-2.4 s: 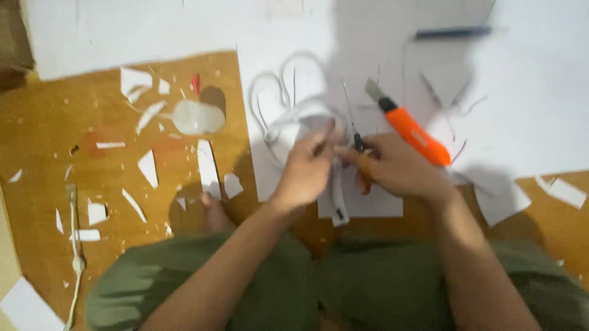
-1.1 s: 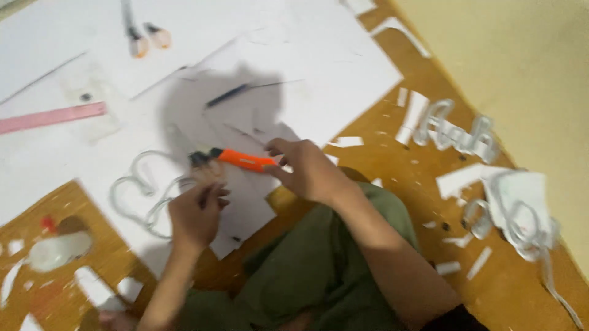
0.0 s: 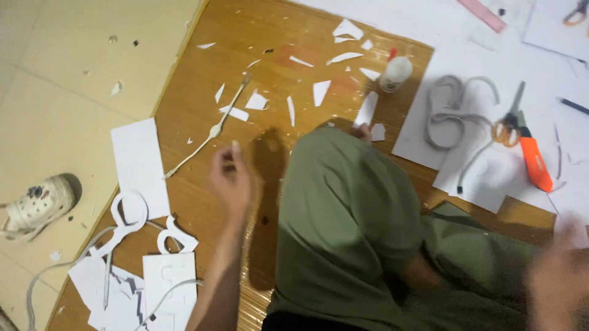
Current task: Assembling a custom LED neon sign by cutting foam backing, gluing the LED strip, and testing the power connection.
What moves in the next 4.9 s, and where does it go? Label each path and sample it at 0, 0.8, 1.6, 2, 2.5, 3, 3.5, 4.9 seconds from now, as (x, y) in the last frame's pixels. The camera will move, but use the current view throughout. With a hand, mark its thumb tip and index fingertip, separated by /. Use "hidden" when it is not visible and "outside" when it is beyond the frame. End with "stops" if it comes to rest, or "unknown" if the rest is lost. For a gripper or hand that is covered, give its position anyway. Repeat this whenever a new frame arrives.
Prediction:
long loose white LED strip: (69, 263) (69, 263) (69, 263) (24, 302) outside outside (30, 220) (342, 64)
white foam board with ring-shaped cutout: (139, 170) (139, 170) (139, 170) (139, 170) (125, 179) (185, 154) (218, 158) (218, 158)
left hand: (241, 147)/(239, 147) (157, 225)/(131, 231) (123, 293)/(109, 303) (151, 224)/(141, 219) (69, 239)/(68, 243) (32, 256)/(37, 250) outside (233, 144)/(270, 150)
right hand: (522, 206)/(559, 188) (256, 192)/(256, 171) (250, 223)/(257, 209) (264, 216)/(271, 201) (257, 222)/(260, 212) (161, 233)/(172, 169) (206, 167)/(227, 185) unknown

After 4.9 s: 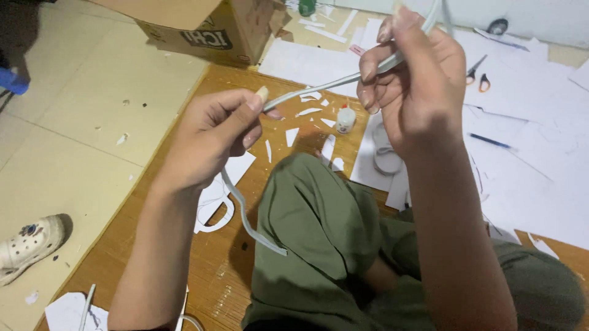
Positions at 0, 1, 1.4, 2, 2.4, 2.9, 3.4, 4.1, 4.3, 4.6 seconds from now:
long loose white LED strip: (318, 88) (345, 83) (380, 69) (387, 52) (406, 46) (423, 81) (466, 104) (467, 114) (477, 108) (461, 128)
Ichi Mini cardboard box: (207, 28) (207, 28) (207, 28) (210, 8) (210, 2) stops
left hand: (257, 103)/(276, 115) (270, 71)/(284, 92) (128, 32)/(135, 46) unknown
right hand: (410, 21)/(387, 40) (436, 43)/(418, 56) (428, 56)/(415, 67) (426, 59)/(415, 67) (446, 59)/(442, 68) (519, 62)/(503, 101) outside/(541, 74) outside/(567, 73) outside/(563, 70) (496, 88)/(493, 86)

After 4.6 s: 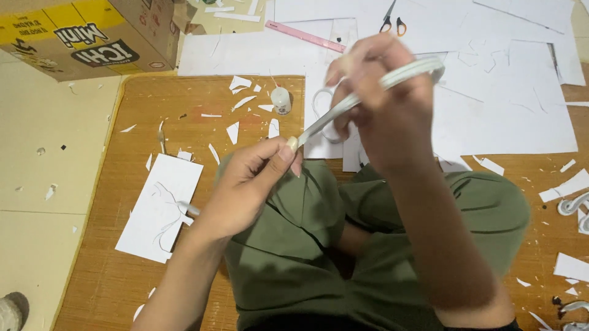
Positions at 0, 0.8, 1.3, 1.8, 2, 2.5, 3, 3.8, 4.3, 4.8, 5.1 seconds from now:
orange utility knife: (394, 132) (394, 132) (394, 132) (394, 132) (394, 132) (394, 132) (394, 132) (394, 132) (394, 132) (381, 124) (383, 129)
long loose white LED strip: (336, 112) (373, 107) (405, 128) (239, 123) (249, 118) (238, 104) (217, 88) (219, 82) (245, 82) (250, 87) (246, 90)
small white glue bottle: (281, 100) (281, 100) (281, 100) (281, 100) (281, 100) (281, 100) (281, 100) (380, 65) (449, 104) stops
left hand: (291, 151)/(298, 178) (246, 153)/(249, 187) (329, 199)/(330, 218) (358, 182)/(355, 191) (318, 166)/(325, 156) (258, 122)/(274, 133) (225, 125)/(255, 127) (237, 114)/(256, 119) (261, 111)/(276, 117) (274, 112)/(282, 116) (275, 114)/(282, 119)
right hand: (356, 70)/(355, 69) (451, 36)/(445, 51) (427, 25)/(422, 43) (263, 87)/(254, 92) (324, 43)/(312, 57) (388, 143)/(394, 144) (305, 145)/(312, 119) (369, 80)/(392, 73) (440, 117)/(456, 112) (382, 141)/(396, 137) (386, 147)/(400, 138)

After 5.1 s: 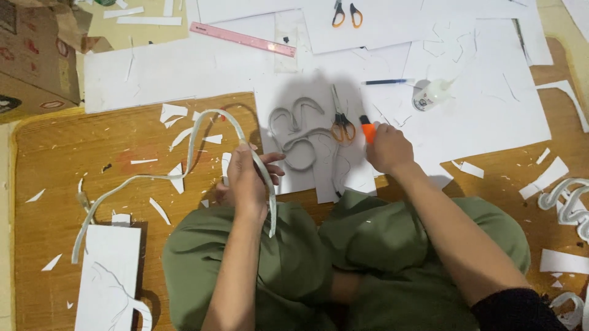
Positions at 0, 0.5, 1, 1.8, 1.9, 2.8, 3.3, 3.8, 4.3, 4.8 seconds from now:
orange utility knife: (369, 132) (370, 130) (328, 147) (413, 166) (427, 179) (449, 300) (398, 312) outside outside (372, 314)
long loose white LED strip: (197, 122) (197, 129) (190, 130) (181, 200) (183, 213) outside outside (250, 175) (305, 151) (317, 177)
left hand: (241, 146)/(252, 149) (246, 148)/(256, 155) (245, 146)/(259, 147) (218, 177)/(262, 160) (217, 190)/(266, 172) unknown
right hand: (371, 146)/(384, 132) (369, 143)/(382, 134) (314, 164)/(328, 161) (376, 204)/(387, 193) (388, 209)/(398, 203) outside outside (406, 329)/(374, 330) outside (390, 323)/(366, 303)

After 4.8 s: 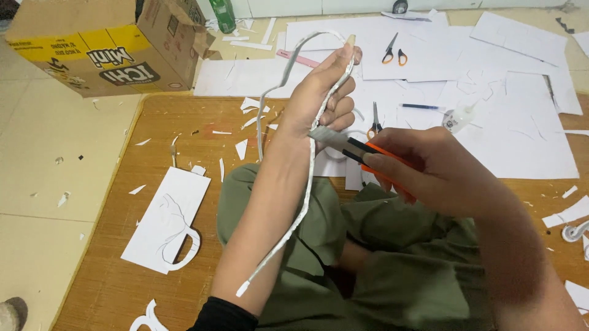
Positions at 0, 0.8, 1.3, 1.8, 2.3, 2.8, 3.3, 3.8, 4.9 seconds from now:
orange utility knife: (366, 156) (360, 176) (361, 185) (367, 172) (364, 179) (363, 142) (425, 96) (400, 117) (332, 176)
long loose white LED strip: (349, 66) (342, 65) (345, 69) (348, 72) (340, 74) (250, 73) (296, 123) (313, 168) (288, 156)
left hand: (342, 45)/(354, 60) (336, 46)/(352, 54) (339, 49)/(355, 61) (341, 54)/(355, 65) (332, 56)/(350, 63) (225, 67)/(246, 62) (276, 185)/(297, 211) (333, 146)/(344, 165) (291, 130)/(298, 147)
right hand: (376, 166)/(365, 161) (362, 191)/(361, 192) (366, 197)/(362, 185) (371, 184)/(369, 175) (371, 182)/(370, 175) (350, 182)/(348, 163) (396, 132)/(401, 127) (386, 159)/(382, 153) (329, 190)/(332, 179)

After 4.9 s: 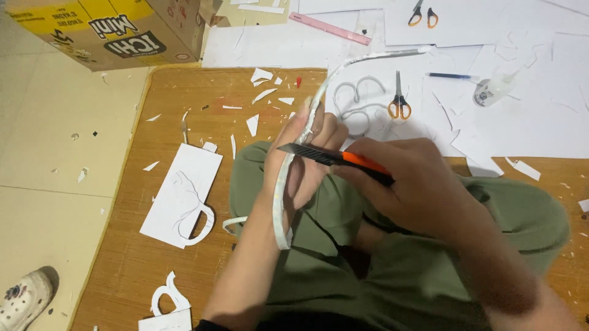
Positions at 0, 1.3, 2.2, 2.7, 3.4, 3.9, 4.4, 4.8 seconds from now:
orange utility knife: (347, 161) (344, 180) (303, 164) (239, 225) (42, 218) (201, 190) (231, 176) (227, 180)
long loose white LED strip: (299, 138) (289, 142) (251, 146) (195, 152) outside (130, 239) stops
white foam board with ring-shaped cutout: (181, 195) (181, 195) (181, 195) (181, 195) (181, 195) (181, 195) (87, 178) (6, 155)
left hand: (303, 109)/(310, 129) (286, 113)/(297, 143) (247, 109)/(253, 137) (148, 126)/(180, 129) outside (157, 261)/(131, 267) (178, 227)/(170, 204) (127, 210)/(131, 217)
right hand: (344, 177)/(347, 164) (347, 180)/(346, 173) (301, 175)/(303, 170) (224, 246)/(243, 231) (78, 215)/(27, 204) (194, 199)/(197, 191) (219, 177)/(227, 177) (217, 176)/(225, 179)

